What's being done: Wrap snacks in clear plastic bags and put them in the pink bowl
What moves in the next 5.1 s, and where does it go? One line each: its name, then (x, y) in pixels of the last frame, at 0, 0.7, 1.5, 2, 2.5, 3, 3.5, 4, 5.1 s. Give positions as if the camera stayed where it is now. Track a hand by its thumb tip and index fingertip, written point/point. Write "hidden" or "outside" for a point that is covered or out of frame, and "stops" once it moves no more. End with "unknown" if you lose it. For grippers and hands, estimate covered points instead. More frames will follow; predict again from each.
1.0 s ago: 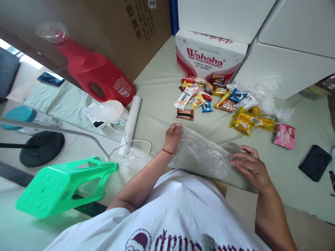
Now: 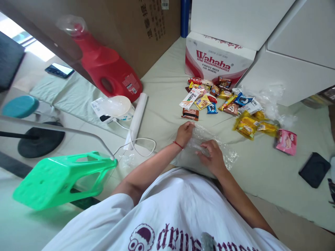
clear plastic sheet: (205, 146) (200, 151) (189, 148) (208, 134) (210, 133) (208, 140) (207, 144) (204, 147) (200, 146)
left hand: (194, 123)/(196, 128) (187, 124)/(185, 122) (175, 125)/(171, 128) (184, 111)/(185, 114) (188, 112)/(189, 114) (190, 112)/(188, 113) (201, 132)/(201, 130) (191, 131)/(190, 121) (191, 133)/(189, 122)
right hand: (196, 151)/(198, 147) (212, 136)/(213, 139) (198, 159)/(198, 162) (236, 114)/(229, 120) (238, 139)/(238, 132) (180, 179)/(177, 162) (169, 180)/(167, 171) (223, 157)/(220, 149) (191, 109)/(197, 110)

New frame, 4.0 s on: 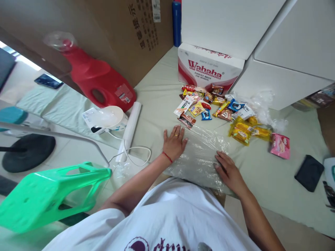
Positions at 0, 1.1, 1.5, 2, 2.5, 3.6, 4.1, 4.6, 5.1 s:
clear plastic sheet: (200, 155) (196, 154) (196, 154) (196, 154) (196, 154) (196, 154) (196, 154) (196, 154) (192, 151)
brown snack packet: (187, 121) (187, 121) (190, 121) (198, 148) (196, 145) (197, 144) (197, 144) (196, 146) (195, 147)
right hand: (219, 165)/(216, 157) (186, 117)/(192, 117) (194, 118)/(193, 118) (200, 144)/(197, 145) (206, 134)/(202, 132) (196, 146)/(197, 135) (195, 149)/(195, 140) (196, 159)/(197, 143) (203, 172)/(197, 172)

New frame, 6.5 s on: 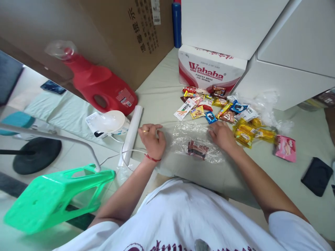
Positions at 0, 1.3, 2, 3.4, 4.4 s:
clear plastic sheet: (196, 143) (191, 151) (198, 152) (269, 166) (276, 152)
brown snack packet: (197, 150) (193, 150) (196, 152) (271, 166) (276, 152)
clear plastic sheet: (285, 127) (285, 127) (285, 127) (285, 127) (288, 120)
right hand: (209, 131)/(209, 129) (199, 162)/(188, 155) (195, 169)/(189, 158) (269, 169)/(269, 167) (287, 122)/(293, 124)

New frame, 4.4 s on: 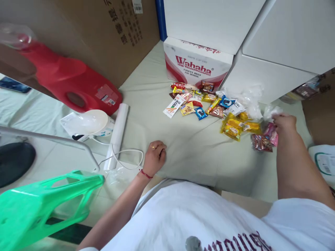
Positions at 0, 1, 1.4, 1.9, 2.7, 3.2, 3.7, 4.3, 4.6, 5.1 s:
clear plastic sheet: (272, 112) (250, 143) (213, 152) (216, 147) (192, 143) (186, 147) (187, 146) (192, 154) (195, 153) (197, 150)
small folded clear plastic sheet: hidden hidden (200, 142) (208, 123) (212, 124) stops
left hand: (163, 149)/(167, 148) (229, 115)/(222, 113) (199, 141)/(196, 145) (213, 136)/(206, 120) (181, 133)/(176, 136) (178, 129)/(178, 133) (175, 126)/(173, 131) (190, 146)/(195, 141) (190, 149)/(194, 151) (178, 142)/(182, 152)
right hand: (271, 115)/(276, 116) (252, 151)/(255, 150) (215, 150)/(217, 150) (220, 150)/(222, 150) (214, 149)/(214, 152) (195, 146)/(194, 147) (202, 143)/(203, 138) (200, 149)/(200, 146) (202, 143)/(203, 144) (212, 145)/(213, 147)

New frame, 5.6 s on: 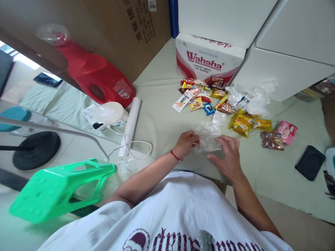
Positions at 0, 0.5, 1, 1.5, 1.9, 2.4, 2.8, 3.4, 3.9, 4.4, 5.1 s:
clear plastic sheet: (208, 137) (202, 139) (206, 136) (207, 134) (208, 134) (192, 135) (200, 133) (218, 144) (217, 128) (198, 139) (197, 149)
left hand: (201, 136)/(195, 140) (204, 150)/(193, 128) (179, 121)/(193, 131) (186, 122)/(185, 126) (184, 120)/(182, 126) (186, 122)/(186, 129) (176, 125)/(173, 129) (219, 140)/(216, 129) (206, 125)/(203, 133) (175, 112)/(172, 123) (180, 131)/(182, 147)
right hand: (210, 151)/(214, 141) (219, 138)/(219, 142) (228, 143)/(227, 146) (239, 146)/(239, 145) (237, 141)/(235, 142) (196, 132)/(193, 131) (222, 132)/(221, 131) (219, 138)/(216, 137) (228, 139)/(218, 140) (226, 140)/(223, 141) (211, 139)/(209, 142)

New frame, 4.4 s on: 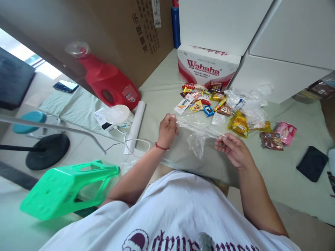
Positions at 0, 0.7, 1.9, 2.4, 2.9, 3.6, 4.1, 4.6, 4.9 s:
clear plastic sheet: (197, 136) (197, 147) (198, 142) (201, 142) (199, 142) (203, 139) (204, 140) (204, 137) (205, 136)
left hand: (177, 112)/(174, 122) (182, 130)/(183, 146) (193, 140)/(191, 151) (191, 139)/(185, 149) unknown
right hand: (224, 137)/(222, 139) (210, 136)/(209, 140) (205, 136)/(209, 139) (214, 137)/(216, 135) (206, 139)/(209, 144) (203, 139)/(208, 146) (206, 143)/(209, 145) (202, 145)/(204, 149) (214, 142)/(216, 144)

